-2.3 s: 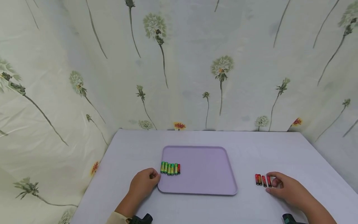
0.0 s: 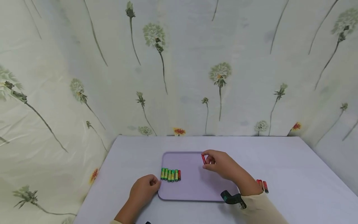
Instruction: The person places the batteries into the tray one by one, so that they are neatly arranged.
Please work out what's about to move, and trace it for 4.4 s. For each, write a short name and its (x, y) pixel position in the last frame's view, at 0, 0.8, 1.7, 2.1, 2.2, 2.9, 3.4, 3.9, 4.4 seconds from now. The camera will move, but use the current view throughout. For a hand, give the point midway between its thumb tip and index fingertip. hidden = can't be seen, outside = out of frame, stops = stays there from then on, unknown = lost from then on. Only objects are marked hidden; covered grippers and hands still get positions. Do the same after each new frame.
red and black battery: (204, 159) (187, 164) (181, 173) (180, 173) (181, 173) stops
right hand: (208, 160) (192, 164) (185, 172) (186, 172) (186, 172) (185, 173) (186, 171) (186, 171) (194, 166)

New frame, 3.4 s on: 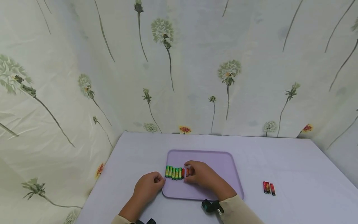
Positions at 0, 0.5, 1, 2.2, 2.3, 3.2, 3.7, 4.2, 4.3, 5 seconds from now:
right hand: (191, 170) (191, 170) (199, 165) (251, 169) (255, 171) (271, 183) (270, 184) (271, 184) stops

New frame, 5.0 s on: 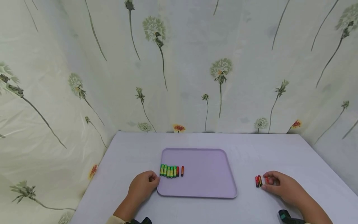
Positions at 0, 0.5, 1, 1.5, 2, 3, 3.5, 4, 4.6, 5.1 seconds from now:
red and black battery: (267, 181) (266, 180) (263, 174) (251, 172) (237, 170) (207, 166) (197, 162) (187, 163) (184, 169) (184, 169)
right hand: (265, 178) (264, 176) (261, 173) (250, 171) (238, 170) (209, 167) (200, 164) (190, 164) (186, 170) (187, 169)

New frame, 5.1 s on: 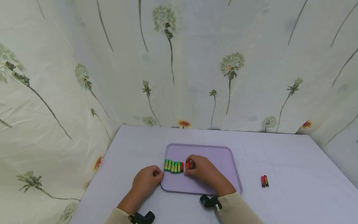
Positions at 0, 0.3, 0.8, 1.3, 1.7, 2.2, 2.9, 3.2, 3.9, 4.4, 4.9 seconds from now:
right hand: (192, 166) (191, 167) (190, 166) (191, 165) (192, 165) (193, 165) (211, 158) (222, 160) (250, 165) (265, 171) (266, 176)

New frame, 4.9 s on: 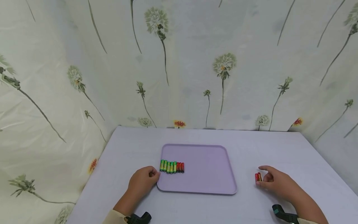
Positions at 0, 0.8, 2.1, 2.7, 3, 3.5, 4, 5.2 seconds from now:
red and black battery with gold label: (260, 178) (260, 178) (261, 178) (262, 178) (262, 174) (249, 167) (228, 160) (192, 168)
right hand: (260, 173) (257, 175) (260, 176) (262, 176) (262, 172) (249, 164) (231, 158) (196, 167)

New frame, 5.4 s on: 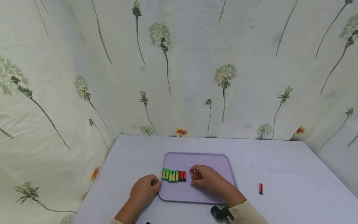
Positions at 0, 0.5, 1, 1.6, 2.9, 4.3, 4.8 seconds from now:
right hand: (197, 175) (196, 177) (194, 178) (193, 177) (191, 176) (197, 174) (206, 169)

